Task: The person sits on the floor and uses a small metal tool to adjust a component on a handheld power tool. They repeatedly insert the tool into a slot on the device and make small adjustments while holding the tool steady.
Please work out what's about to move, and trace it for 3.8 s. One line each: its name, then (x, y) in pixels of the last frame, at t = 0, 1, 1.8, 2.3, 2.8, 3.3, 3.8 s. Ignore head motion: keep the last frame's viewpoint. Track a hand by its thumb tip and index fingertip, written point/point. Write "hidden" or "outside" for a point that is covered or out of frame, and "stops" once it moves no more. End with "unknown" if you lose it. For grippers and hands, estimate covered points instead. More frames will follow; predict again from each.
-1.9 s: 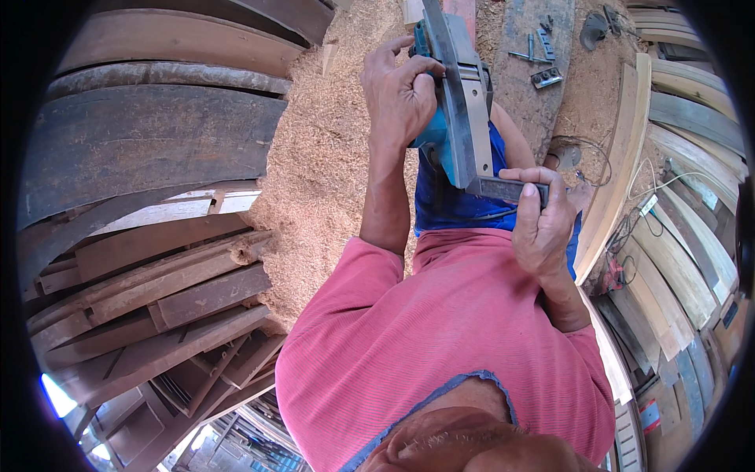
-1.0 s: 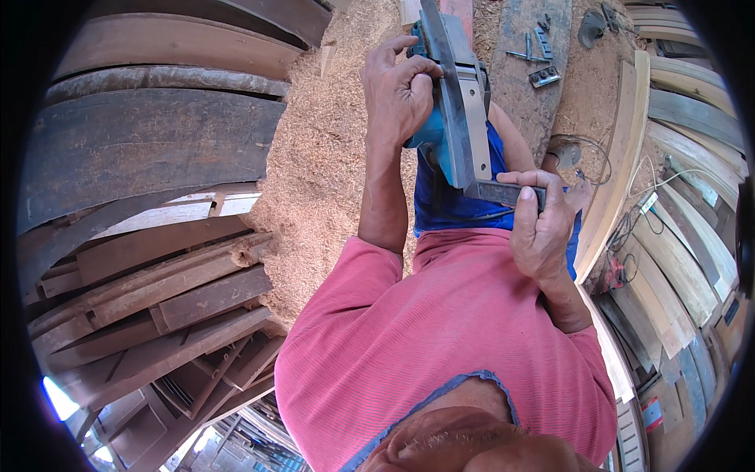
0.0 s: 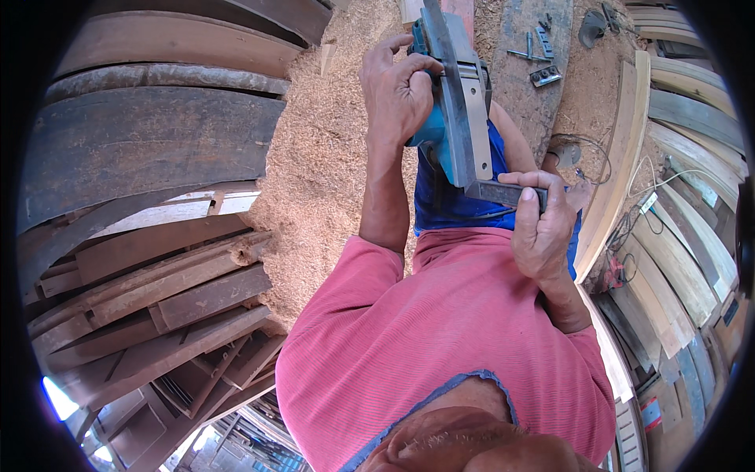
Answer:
metal try square: (460, 136) (445, 134) (448, 133) (501, 123) (498, 122) (499, 123) (517, 102)
left hand: (414, 76)/(433, 65) (412, 72)/(431, 59) (412, 75)/(432, 62) (406, 73)/(426, 59) (405, 73)/(425, 60) (412, 79)/(432, 67) (416, 72)/(419, 52)
right hand: (528, 188)/(518, 176) (532, 184)/(522, 172) (531, 184)/(521, 173) (557, 169)/(547, 159) (551, 172)/(542, 164) (548, 172)/(539, 162) (561, 142)/(552, 134)

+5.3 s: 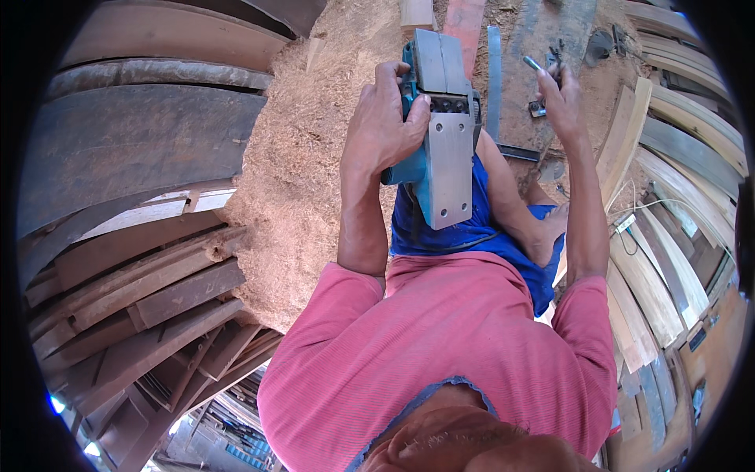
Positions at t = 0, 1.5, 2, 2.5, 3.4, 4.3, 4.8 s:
small T-handle socket wrench: (541, 70) (468, 136) (473, 141) (483, 148) (472, 161) (530, 185) (551, 142)
left hand: (422, 99)/(399, 68) (436, 103)/(413, 69) (441, 106)/(414, 70) (441, 104)/(412, 70) (447, 108)/(418, 71) (424, 102)/(398, 70) (415, 103)/(396, 69)
right hand: (540, 75)/(539, 70) (481, 136)/(463, 108) (470, 133)/(465, 112) (498, 136)/(481, 114) (489, 137)/(474, 112) (509, 138)/(504, 119) (531, 136)/(530, 125)

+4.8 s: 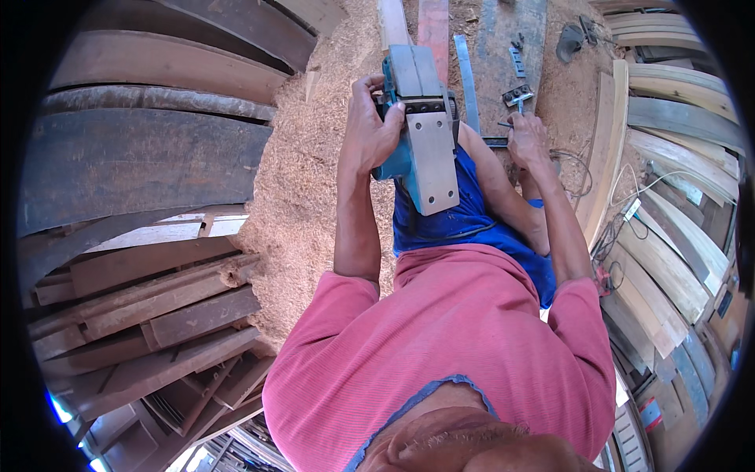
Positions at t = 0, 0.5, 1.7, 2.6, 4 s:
metal try square: (471, 103) (471, 103) (493, 128) (426, 163) (425, 163)
small T-handle socket wrench: (520, 116) (505, 122) stops
left hand: (396, 106)/(377, 81) (380, 110)/(394, 90) (386, 109)/(404, 92) stops
right hand: (513, 129)/(511, 119) (519, 145)/(531, 138) (556, 167)/(547, 159) (490, 210)/(483, 198) (486, 213)/(481, 202)

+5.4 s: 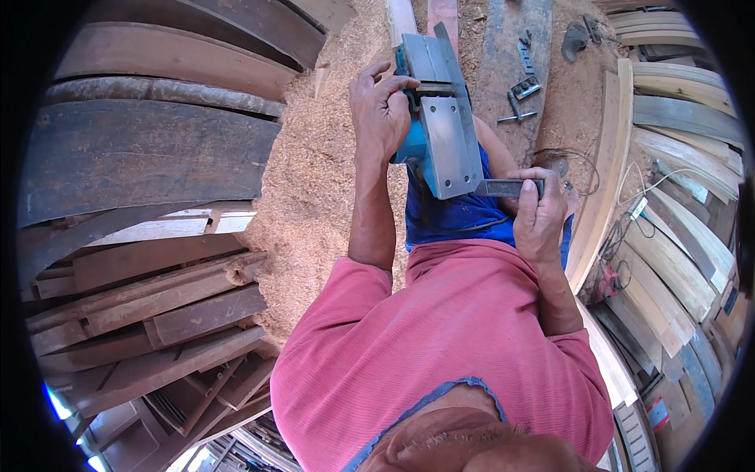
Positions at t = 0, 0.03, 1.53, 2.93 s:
metal try square: (471, 139) (471, 139) (486, 95) (478, 61)
small T-handle socket wrench: (516, 113) (516, 113) (516, 113) (468, 97)
left hand: (395, 97)/(413, 83) (395, 97)/(413, 83) (417, 91)/(392, 67) (432, 90)/(406, 65)
right hand: (530, 181)/(523, 174) (530, 180)/(523, 173) (529, 122)/(527, 122) (471, 98)/(470, 91)

